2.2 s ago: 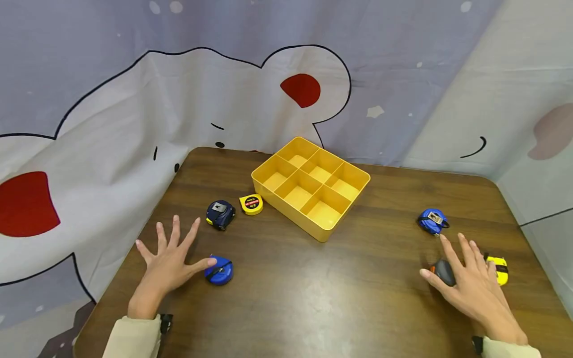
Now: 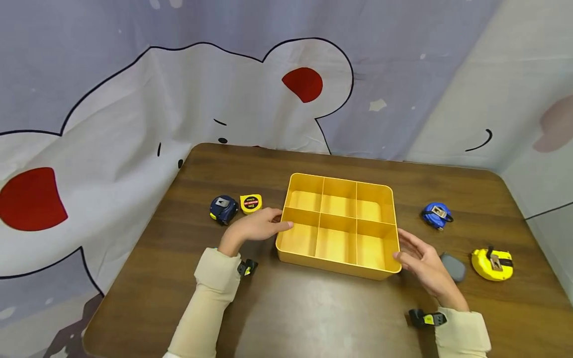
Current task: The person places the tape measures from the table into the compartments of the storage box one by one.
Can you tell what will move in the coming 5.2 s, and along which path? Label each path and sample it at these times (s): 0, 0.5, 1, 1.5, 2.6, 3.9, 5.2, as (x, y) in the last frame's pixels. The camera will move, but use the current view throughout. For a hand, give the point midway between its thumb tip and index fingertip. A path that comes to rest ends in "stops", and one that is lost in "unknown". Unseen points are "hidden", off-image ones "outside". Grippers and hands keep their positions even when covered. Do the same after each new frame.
gray tape measure with orange button: (451, 266) (451, 266) (451, 266) (444, 263) (438, 256) (386, 240) (366, 247)
left hand: (291, 221) (290, 203) (288, 196) (291, 201) stops
right hand: (392, 240) (392, 240) (407, 239) (431, 258) (427, 253) (373, 237) (356, 246)

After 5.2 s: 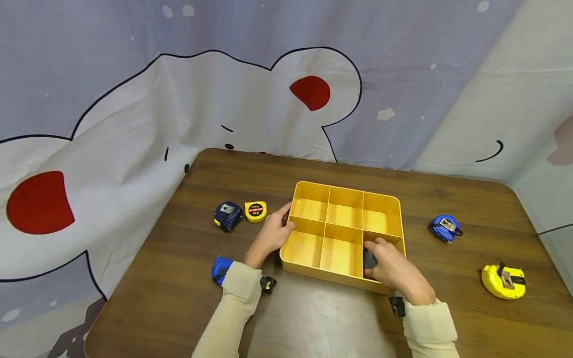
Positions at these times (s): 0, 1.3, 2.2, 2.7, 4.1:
large yellow tape measure with black strap: (503, 281) (503, 281) (503, 281) (500, 280) (469, 254)
right hand: (361, 257) (362, 256) (474, 243) (488, 259) (452, 245)

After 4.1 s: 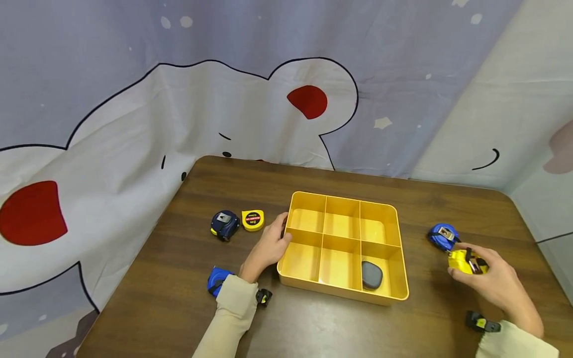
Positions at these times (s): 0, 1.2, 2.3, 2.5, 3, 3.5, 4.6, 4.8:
large yellow tape measure with black strap: (467, 264) (382, 254) (338, 261) (338, 261) (335, 263) (333, 265) stops
right hand: (451, 254) (369, 247) (325, 258) (325, 259) (323, 262) (322, 264) (323, 264) (327, 261)

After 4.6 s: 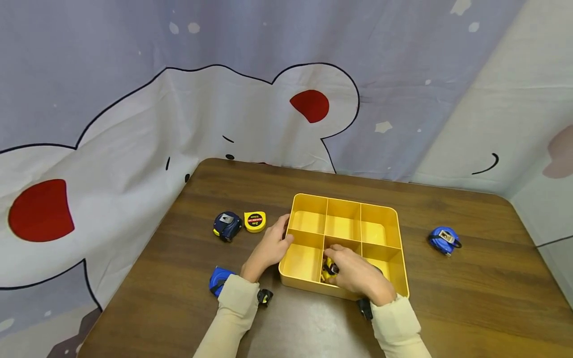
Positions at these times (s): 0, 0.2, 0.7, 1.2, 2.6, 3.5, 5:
blue tape measure with metal clip: (444, 240) (444, 240) (444, 240) (440, 239) (436, 249) (435, 240) (335, 253)
right hand: (324, 265) (328, 262) (390, 237) (428, 231) (424, 244) (421, 234) (323, 251)

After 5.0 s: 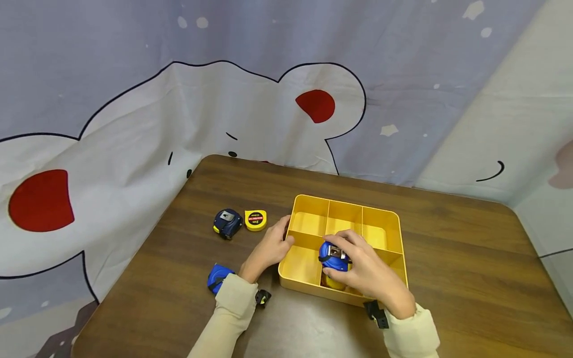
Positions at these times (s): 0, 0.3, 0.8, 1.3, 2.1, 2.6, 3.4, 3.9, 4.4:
blue tape measure with metal clip: (335, 257) (319, 261) (300, 264) (296, 262) (292, 265) stops
right hand: (323, 253) (308, 258) (290, 260) (286, 257) (288, 267) (289, 266) (304, 260) (366, 242) (398, 238)

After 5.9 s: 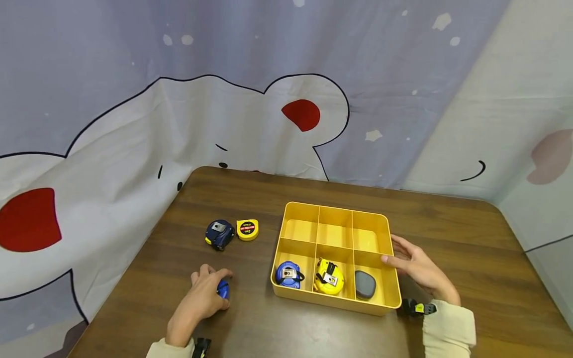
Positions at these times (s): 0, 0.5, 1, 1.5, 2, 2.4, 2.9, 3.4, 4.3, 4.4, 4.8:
blue tape measure with black strap: (218, 288) (222, 286) (229, 277) (250, 260) (280, 244) (311, 235) (341, 230) (365, 229) (374, 236) (375, 237) (368, 245)
left hand: (232, 287) (233, 285) (241, 276) (259, 259) (287, 246) (316, 241) (342, 237) (364, 235) (376, 240) stops

